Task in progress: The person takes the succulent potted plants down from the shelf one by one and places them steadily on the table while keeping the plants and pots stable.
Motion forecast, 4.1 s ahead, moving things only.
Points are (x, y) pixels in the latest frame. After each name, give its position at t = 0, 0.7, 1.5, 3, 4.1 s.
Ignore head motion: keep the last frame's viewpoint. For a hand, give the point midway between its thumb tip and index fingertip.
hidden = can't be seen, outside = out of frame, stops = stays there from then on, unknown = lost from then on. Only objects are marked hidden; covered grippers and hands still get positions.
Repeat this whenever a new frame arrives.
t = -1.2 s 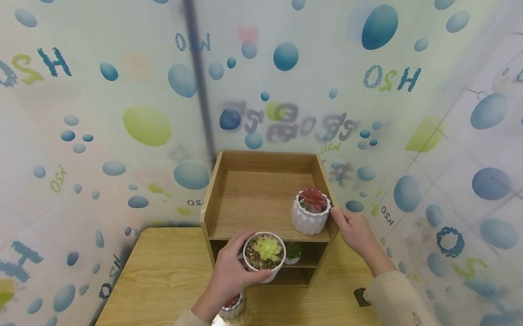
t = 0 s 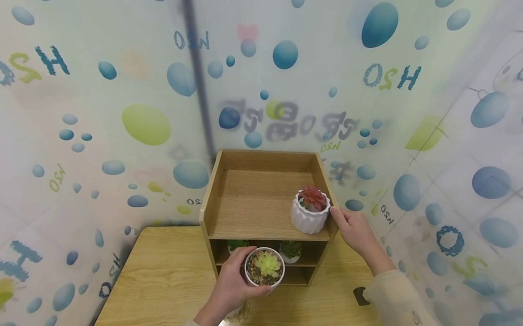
yellow-green succulent in round white pot: (265, 269) (265, 276) (265, 282) (266, 287) (266, 288)
left hand: (261, 268) (260, 274) (262, 281) (263, 288) (263, 290)

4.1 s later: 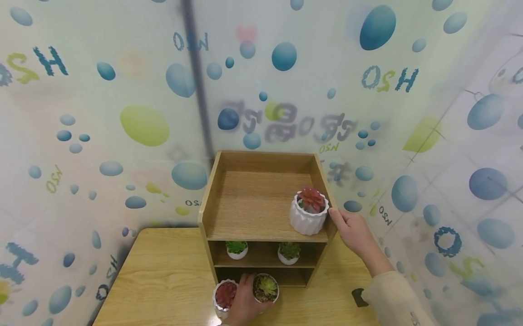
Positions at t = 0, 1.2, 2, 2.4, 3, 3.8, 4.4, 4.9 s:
left hand: (262, 291) (260, 291) (257, 283) (255, 274) (248, 259) (234, 234) (223, 215) (212, 206)

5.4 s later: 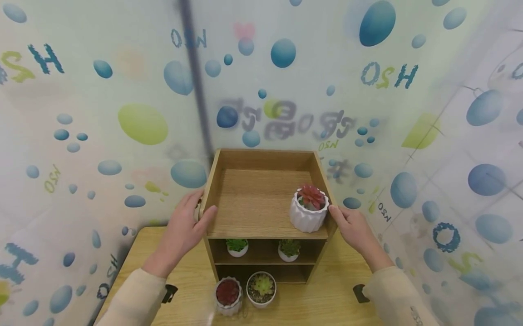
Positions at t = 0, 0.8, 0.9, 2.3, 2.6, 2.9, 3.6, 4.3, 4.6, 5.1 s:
right hand: (331, 215) (330, 216) (330, 216) (318, 197) (311, 198) (306, 200) (305, 202) (304, 206) (305, 207) (307, 213)

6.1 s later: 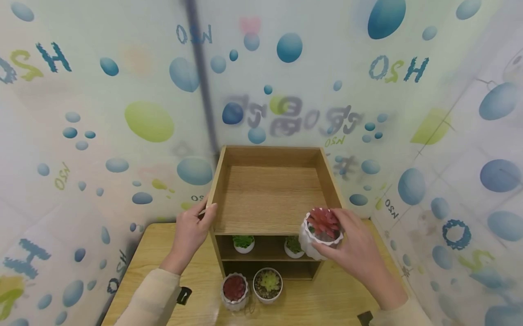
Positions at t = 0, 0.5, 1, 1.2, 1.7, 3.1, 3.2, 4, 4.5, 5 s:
red succulent in ribbed white pot: (321, 233) (325, 239) (327, 245) (325, 249) (321, 260) (314, 280) (314, 281) (308, 283) (306, 285) (303, 286)
right hand: (315, 229) (320, 236) (323, 243) (321, 245) (316, 256) (309, 276) (308, 277) (303, 280) (301, 283) (298, 284)

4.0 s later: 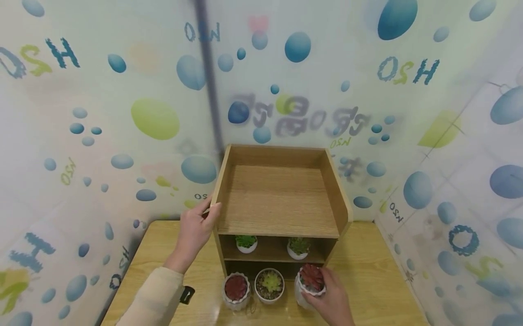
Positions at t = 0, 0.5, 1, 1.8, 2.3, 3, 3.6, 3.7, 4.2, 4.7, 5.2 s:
red succulent in ribbed white pot: (311, 285) (308, 287) (306, 288) (306, 293) stops
right hand: (305, 281) (303, 284) (300, 286) (302, 293) (299, 293) (298, 292) (297, 292) (297, 291) (299, 291) (302, 285) (303, 280)

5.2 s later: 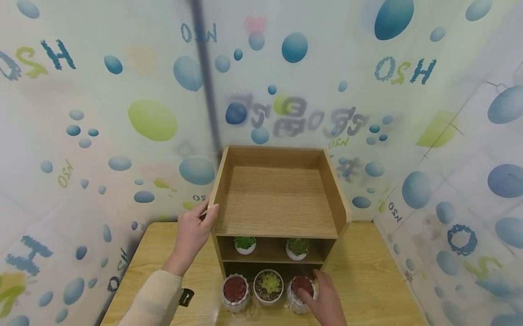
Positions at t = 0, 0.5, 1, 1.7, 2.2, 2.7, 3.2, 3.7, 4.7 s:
small olive-green succulent in white pot: (297, 248) (297, 248) (297, 248) (297, 248) (297, 248) (297, 248) (298, 249) (298, 249) (307, 259)
right hand: (302, 281) (304, 274) (305, 269) (303, 261) (297, 256) (294, 252) (293, 248) (293, 249) (301, 260)

